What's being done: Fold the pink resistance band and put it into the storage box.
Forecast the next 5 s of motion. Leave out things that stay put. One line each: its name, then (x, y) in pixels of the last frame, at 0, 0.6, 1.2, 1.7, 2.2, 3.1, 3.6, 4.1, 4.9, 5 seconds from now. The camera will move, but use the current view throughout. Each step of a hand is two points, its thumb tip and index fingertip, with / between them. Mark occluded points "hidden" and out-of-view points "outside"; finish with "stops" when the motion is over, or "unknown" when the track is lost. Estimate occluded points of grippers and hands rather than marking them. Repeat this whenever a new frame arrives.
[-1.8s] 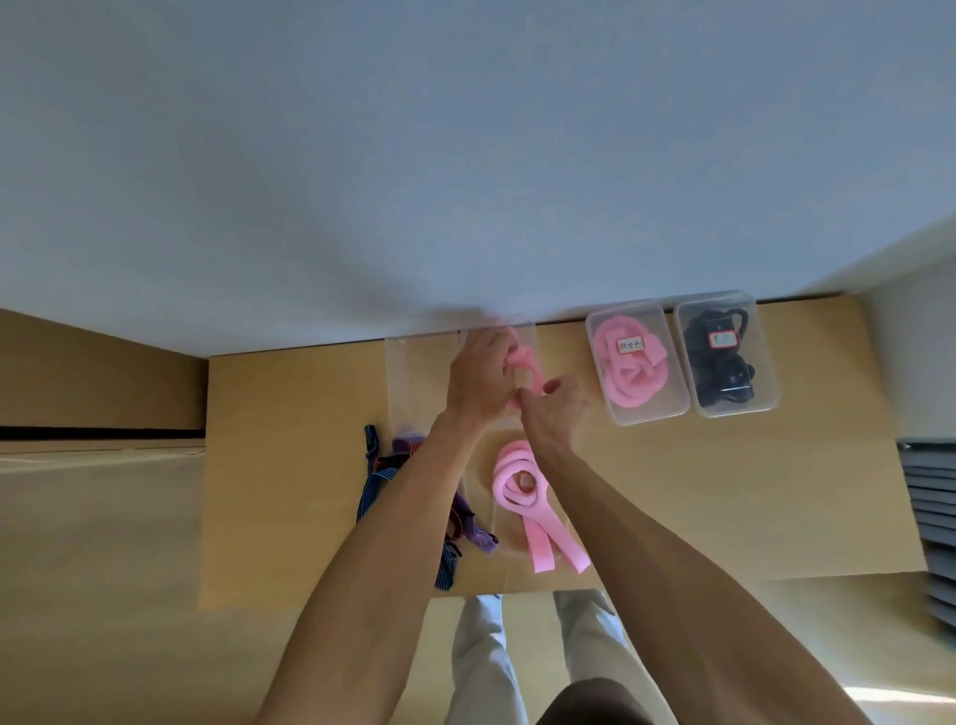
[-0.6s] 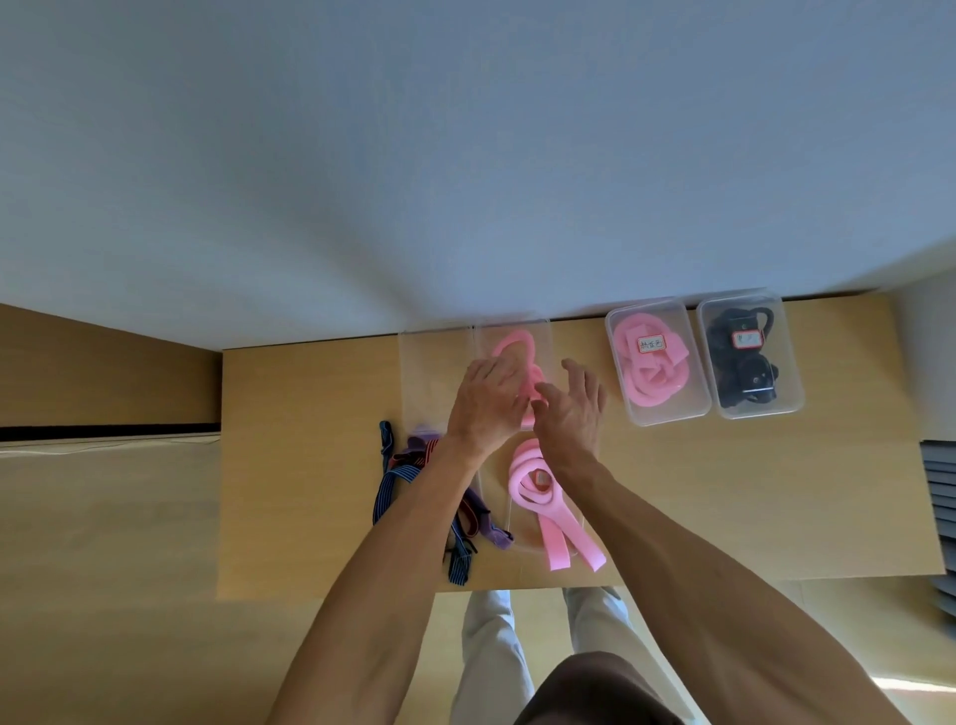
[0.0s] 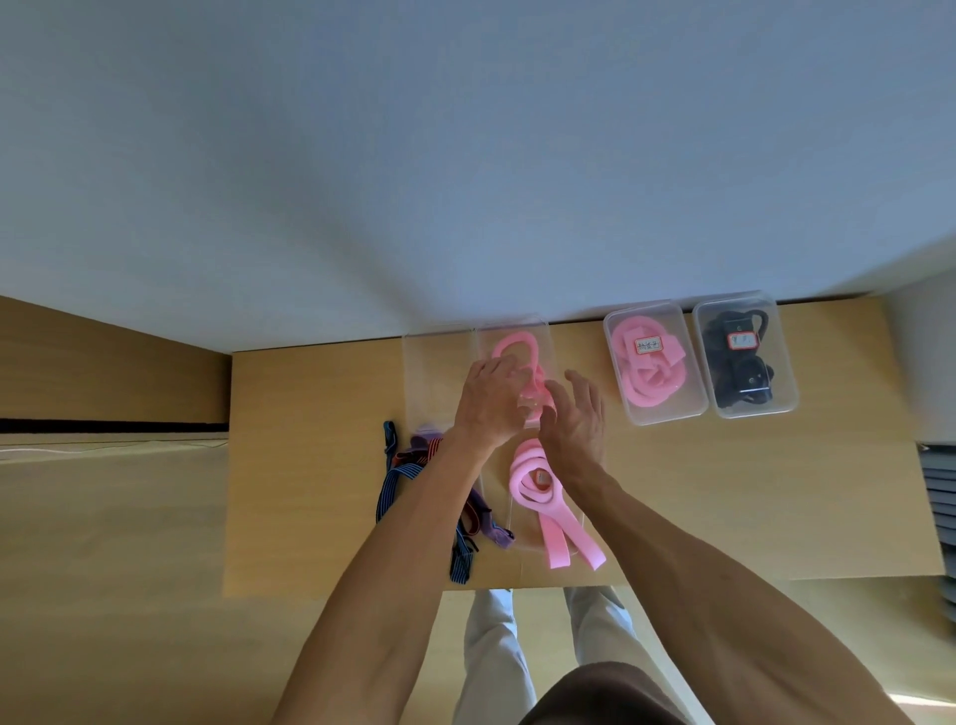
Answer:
pink resistance band: (532, 381) (524, 399) stops
pink resistance band: (544, 496) (541, 485) (536, 486) (534, 465) (499, 478) (646, 473) (539, 474) (526, 459) (547, 429) (548, 436)
left hand: (533, 402)/(534, 371) (527, 475)/(516, 461) (519, 486)/(513, 471) (520, 469)/(530, 474) (498, 481)/(479, 477) (640, 467)/(646, 484) (544, 472)/(565, 461) (526, 479)/(510, 462) (486, 448)/(493, 444) (502, 444)/(518, 449)
right hand: (556, 416)/(550, 393) (559, 504)/(559, 488) (561, 495)/(554, 490) (544, 497)/(546, 491) (529, 522)/(555, 502) (690, 463)/(708, 418) (553, 502)/(537, 509) (540, 484)/(544, 497) (580, 430)/(561, 436) (579, 430)/(564, 433)

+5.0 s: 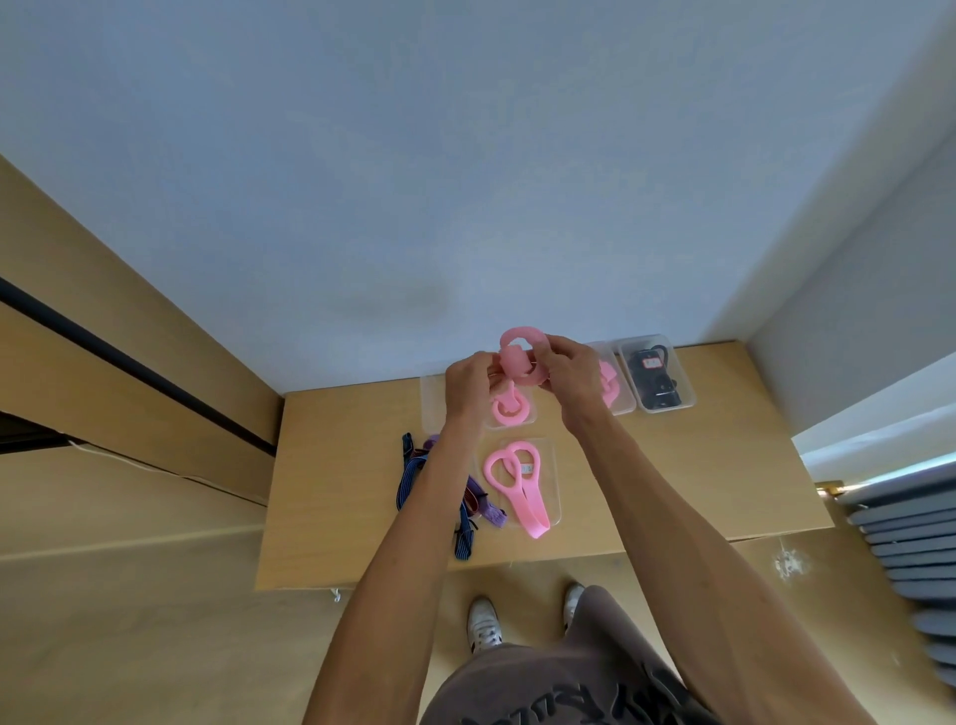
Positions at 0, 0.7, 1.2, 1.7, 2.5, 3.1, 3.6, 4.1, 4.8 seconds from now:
pink resistance band: (521, 356) (524, 404) (506, 371) (502, 379) stops
pink resistance band: (520, 486) (520, 486) (520, 486) (520, 486) (522, 482) (525, 493) (525, 492) (528, 464) (582, 346)
left hand: (496, 367)/(506, 372) (532, 419)/(523, 407) (508, 364)/(504, 358) (497, 376)/(495, 372) (488, 421)/(489, 427) (505, 452)/(503, 448) (517, 454)/(516, 451) (518, 441)/(522, 444) (564, 352)/(584, 351)
right hand: (537, 348)/(529, 345) (540, 408)/(544, 401) (521, 360)/(519, 359) (514, 385)/(514, 376) (543, 428)/(534, 419) (520, 463)/(532, 458) (526, 459)/(529, 452) (536, 452)/(525, 441) (618, 323)/(617, 312)

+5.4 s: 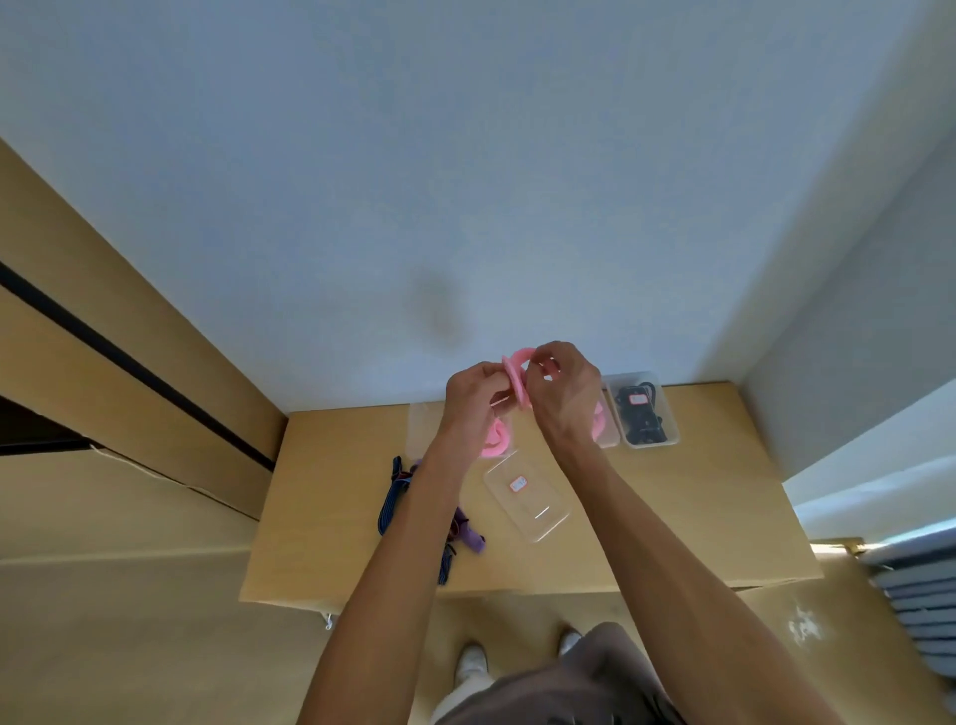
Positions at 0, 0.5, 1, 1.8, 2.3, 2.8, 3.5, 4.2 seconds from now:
pink resistance band: (520, 375) (462, 406) (476, 377) (500, 405) (486, 385) (501, 394) (505, 402) (518, 407)
left hand: (516, 393)/(520, 387) (459, 415)/(461, 416) (452, 388)/(451, 384) (514, 419)/(500, 405) (487, 389)/(493, 386) (481, 382)/(497, 388) (487, 396)/(486, 394) (447, 418)/(447, 404)
right hand: (537, 366)/(532, 366) (475, 383)/(468, 388) (528, 388)/(513, 398) (519, 364)/(516, 384) (517, 415)/(502, 431) (510, 417)/(499, 422) (539, 428)/(537, 420) (578, 407)/(591, 402)

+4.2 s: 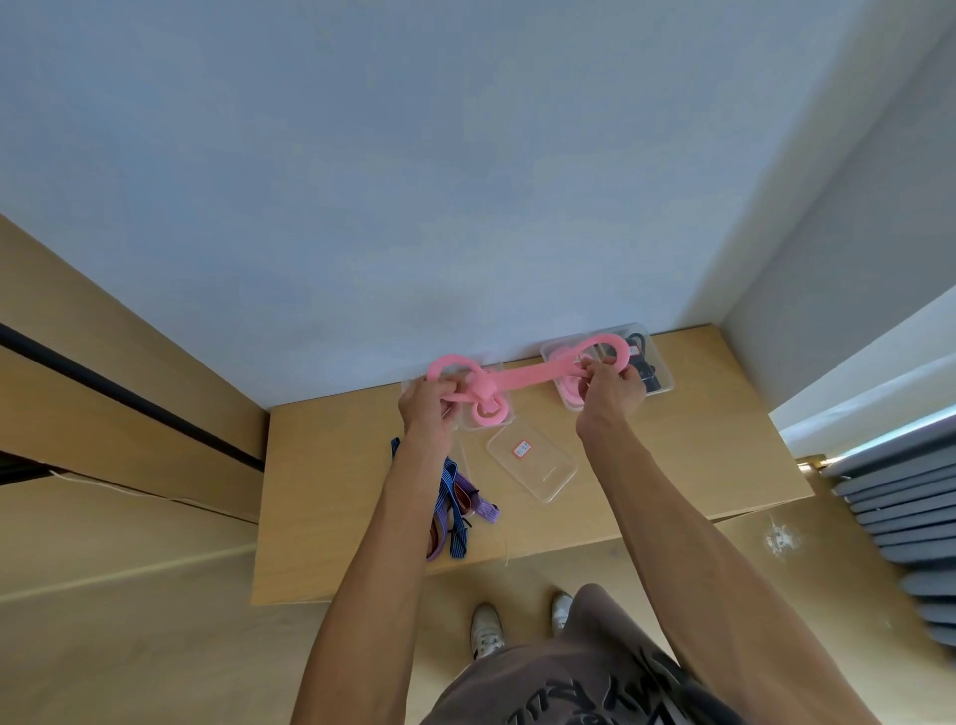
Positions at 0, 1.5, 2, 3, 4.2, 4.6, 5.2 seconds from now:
pink resistance band: (527, 374) (503, 356) (500, 356) (515, 394) (482, 388) (486, 395) (490, 398)
left hand: (455, 394)/(451, 379) (500, 367)/(501, 349) (461, 382)/(463, 363) (524, 381)/(511, 383) (474, 392)/(468, 381) (483, 395)/(481, 378) (489, 395)/(482, 378)
right hand: (586, 367)/(599, 361) (521, 344)/(521, 368) (537, 373)/(522, 366) (529, 371)/(540, 353) (486, 380)/(490, 376) (493, 404)/(486, 388) (499, 406)/(491, 379)

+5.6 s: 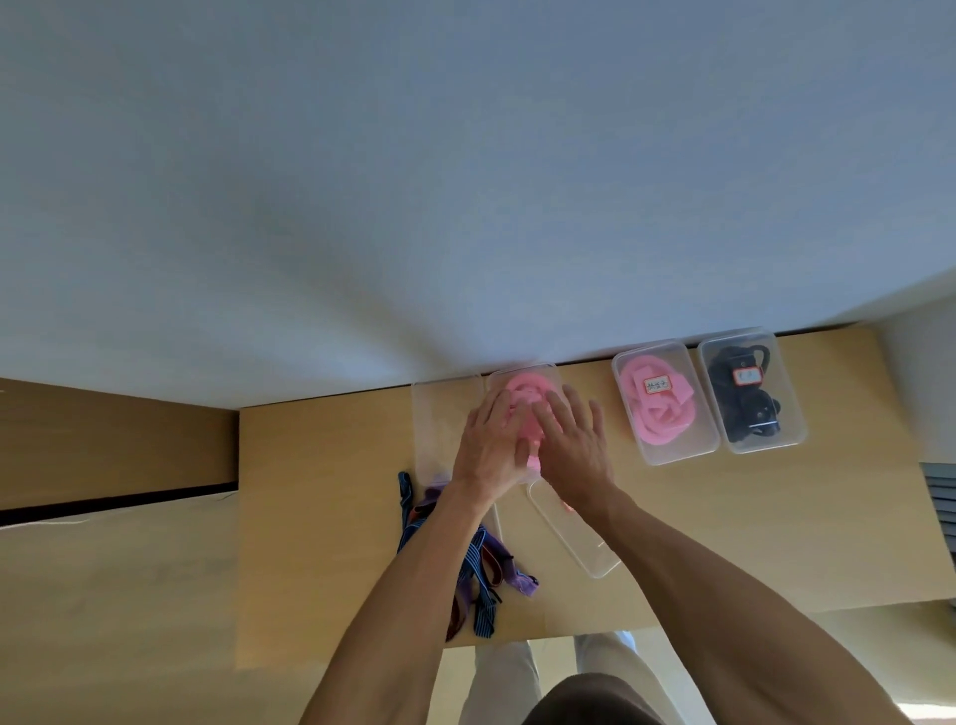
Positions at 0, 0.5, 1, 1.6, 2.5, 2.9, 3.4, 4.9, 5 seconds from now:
pink resistance band: (529, 413) (549, 425) (548, 423) (548, 423) (548, 423) (548, 423) (548, 439) (548, 431) (549, 429)
clear plastic lid with label: (577, 523) (591, 527) (583, 531) (616, 513) (547, 422) (548, 423) (546, 439) (548, 429) (549, 427)
clear plastic storage box: (527, 423) (527, 423) (527, 423) (527, 423) (527, 423) (527, 423) (545, 442) (547, 433) (548, 432)
left hand: (525, 435)/(525, 399) (537, 441)/(535, 420) (555, 521)/(550, 525) (578, 502)/(583, 507) (506, 414)/(515, 421) (516, 409)/(515, 392) (517, 407)/(508, 394) (503, 462)/(516, 469) (505, 457)/(516, 466)
right hand: (550, 444)/(544, 409) (614, 476)/(607, 450) (626, 532)/(625, 520) (670, 515)/(659, 497) (582, 398)/(579, 403) (582, 395)/(572, 360) (588, 402)/(582, 384) (601, 456)/(590, 447) (600, 456)/(590, 446)

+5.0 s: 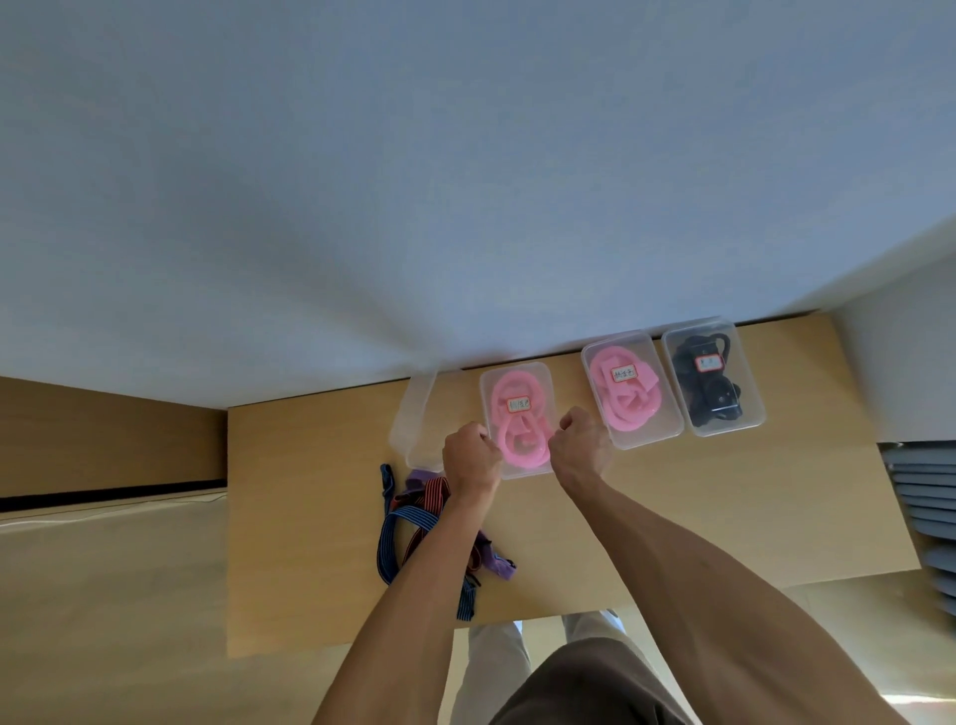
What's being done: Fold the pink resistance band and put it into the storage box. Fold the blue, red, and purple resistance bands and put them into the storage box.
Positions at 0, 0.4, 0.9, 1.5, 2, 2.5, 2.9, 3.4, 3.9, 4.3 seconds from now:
pink resistance band: (521, 419) (542, 413) (559, 393) (558, 401) stops
clear plastic lid with label: (521, 417) (541, 413) (558, 394) stops
clear plastic storage box: (521, 422) (541, 416) (558, 397) stops
empty clear plastic storage box: (427, 417) (427, 417) (427, 417) (432, 413) (477, 416) (481, 423) stops
blue striped resistance band: (411, 525) (411, 525) (411, 525) (411, 525) (411, 525) (402, 559) (404, 570) (375, 520) (395, 544) (368, 535)
left hand: (479, 446)/(489, 454) (538, 428)/(522, 401) (576, 427)/(556, 376) (419, 433)/(407, 415) (426, 442)/(425, 456) (388, 518)/(404, 504) (393, 487)/(403, 489) (365, 421)/(369, 398) (423, 489)/(418, 487) (381, 439)/(381, 472)
right hand: (569, 442)/(560, 433) (603, 437)/(596, 408) (619, 418)/(617, 378) (510, 438)/(502, 419) (484, 453)/(493, 419) (438, 514)/(438, 502) (428, 533)/(436, 528) (370, 453)/(379, 443) (369, 405)/(384, 410) (377, 372)/(382, 423)

